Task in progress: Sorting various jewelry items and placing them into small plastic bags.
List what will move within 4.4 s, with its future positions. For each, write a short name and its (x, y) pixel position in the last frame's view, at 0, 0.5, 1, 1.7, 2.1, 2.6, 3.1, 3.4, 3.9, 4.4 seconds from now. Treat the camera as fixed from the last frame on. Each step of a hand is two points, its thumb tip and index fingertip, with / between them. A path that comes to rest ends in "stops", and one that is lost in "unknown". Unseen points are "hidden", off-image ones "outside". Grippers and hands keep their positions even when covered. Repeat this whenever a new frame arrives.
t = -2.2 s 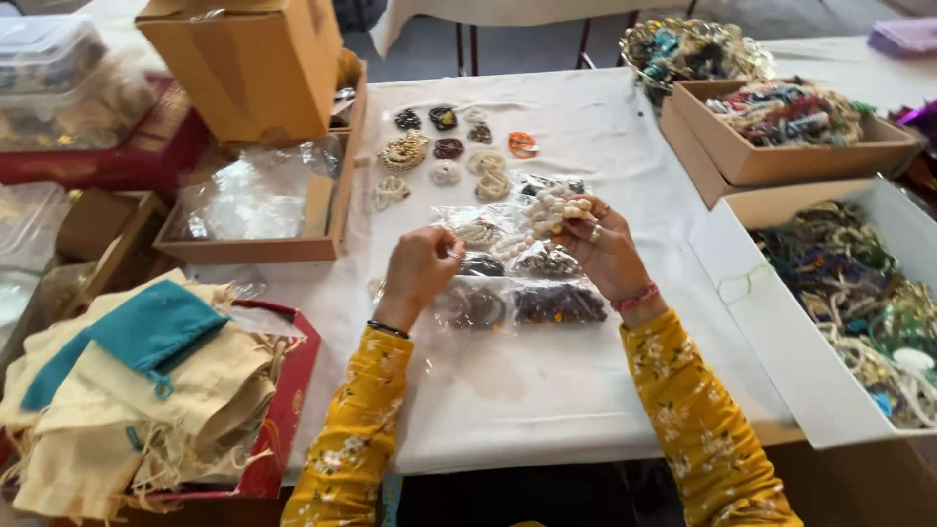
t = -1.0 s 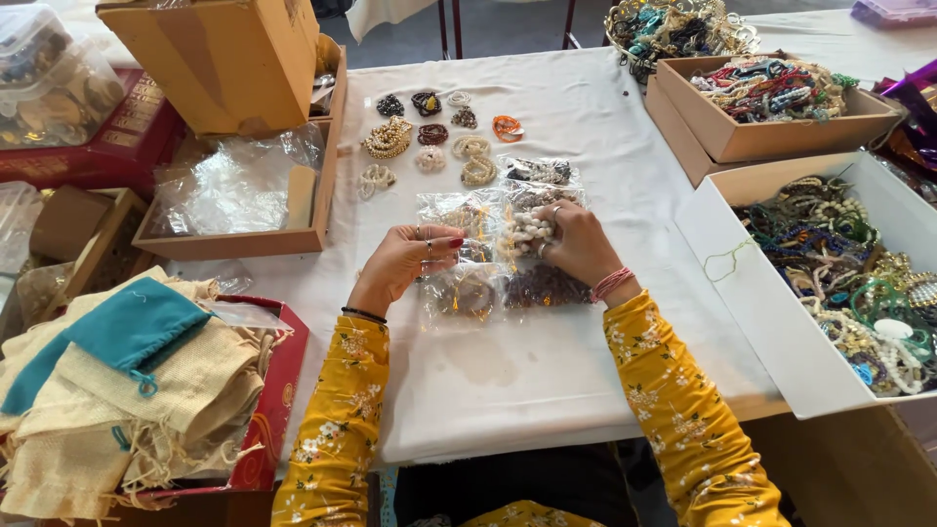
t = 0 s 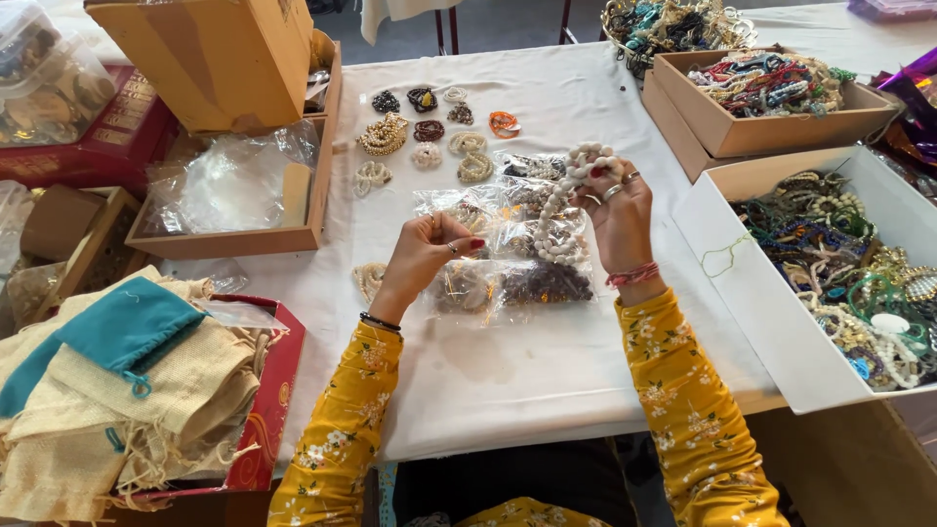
white chunky bead necklace: (571, 195) (553, 204) (515, 233) (503, 281) (498, 277) (495, 300) (491, 287) (497, 302) (510, 292) (504, 295)
small clear plastic bag: (471, 275) (472, 283) (498, 309) (496, 330) (478, 333) (475, 339) (488, 306) (489, 321) (486, 324) (494, 317)
left hand: (475, 241)/(467, 241) (485, 245)/(491, 221) (499, 268)/(505, 259) (490, 249)/(485, 263) (488, 247)/(481, 262) (489, 249)/(487, 260) (476, 242)/(499, 270) (481, 259)/(491, 272) (485, 284)/(503, 274) (484, 280)/(502, 261)
right hand: (599, 173)/(597, 165) (567, 186)/(580, 171) (532, 236)/(521, 210) (519, 282)/(508, 276) (522, 290)/(502, 270) (519, 311)/(492, 288) (528, 268)/(517, 249) (515, 274)/(497, 260) (552, 245)/(531, 225) (519, 241)/(519, 233)

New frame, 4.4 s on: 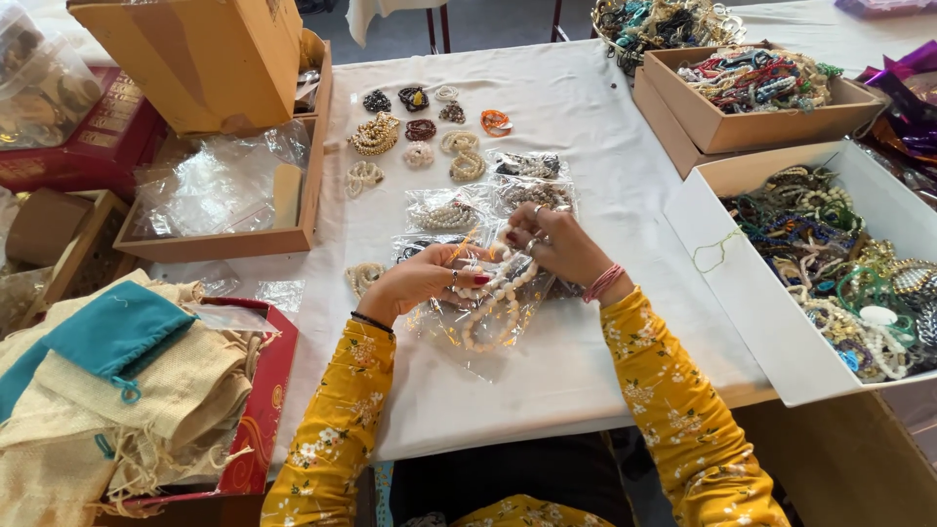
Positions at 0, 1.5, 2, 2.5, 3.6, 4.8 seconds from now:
white chunky bead necklace: (501, 293) (499, 289) (497, 290) (498, 291) (484, 269) (503, 257)
small clear plastic bag: (490, 315) (483, 306) (486, 302) (491, 297) (482, 263) (500, 252)
left hand: (480, 278)/(498, 259) (481, 270)/(495, 255) (476, 253)/(492, 247) (471, 240)/(490, 249) (448, 212)/(477, 202) (447, 211)/(481, 199)
right hand: (514, 239)/(514, 231) (530, 227)/(518, 236) (542, 224)/(520, 207) (517, 250)/(511, 246) (523, 226)/(517, 215) (546, 208)/(543, 207)

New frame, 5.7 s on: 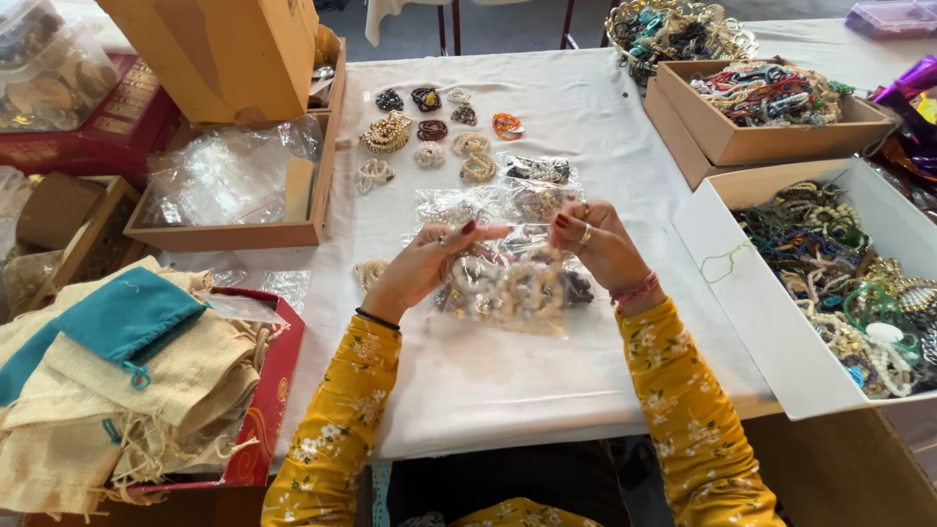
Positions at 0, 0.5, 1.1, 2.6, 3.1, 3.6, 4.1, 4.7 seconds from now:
white chunky bead necklace: (508, 285) (502, 274) (530, 244) (518, 231) (504, 258) (508, 263) (514, 255) (515, 253)
small clear plastic bag: (509, 278) (502, 263) (531, 238) (518, 228) (504, 255) (508, 260) (511, 252) (508, 243)
left hand: (467, 219)/(492, 229) (464, 217)/(490, 216) (485, 245)/(498, 231) (486, 241)/(497, 239) (481, 231)/(495, 228) (484, 233)/(496, 227) (477, 236)/(487, 228) (464, 224)/(486, 211)
right hand: (555, 218)/(553, 226) (540, 214)/(537, 215) (575, 186)/(550, 202) (565, 194)/(551, 197) (534, 221)/(522, 217) (534, 216)/(523, 219) (539, 219)/(520, 209) (558, 218)/(538, 212)

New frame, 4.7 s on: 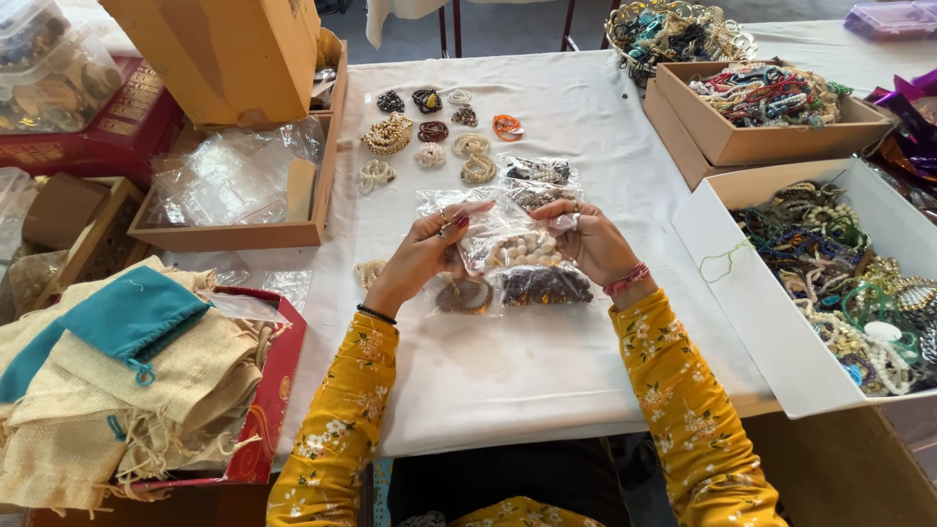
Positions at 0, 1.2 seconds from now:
small clear plastic bag: (508, 243) (510, 264)
left hand: (465, 224)/(487, 211) (500, 250)/(502, 227)
right hand: (558, 218)/(538, 212) (531, 222)/(523, 218)

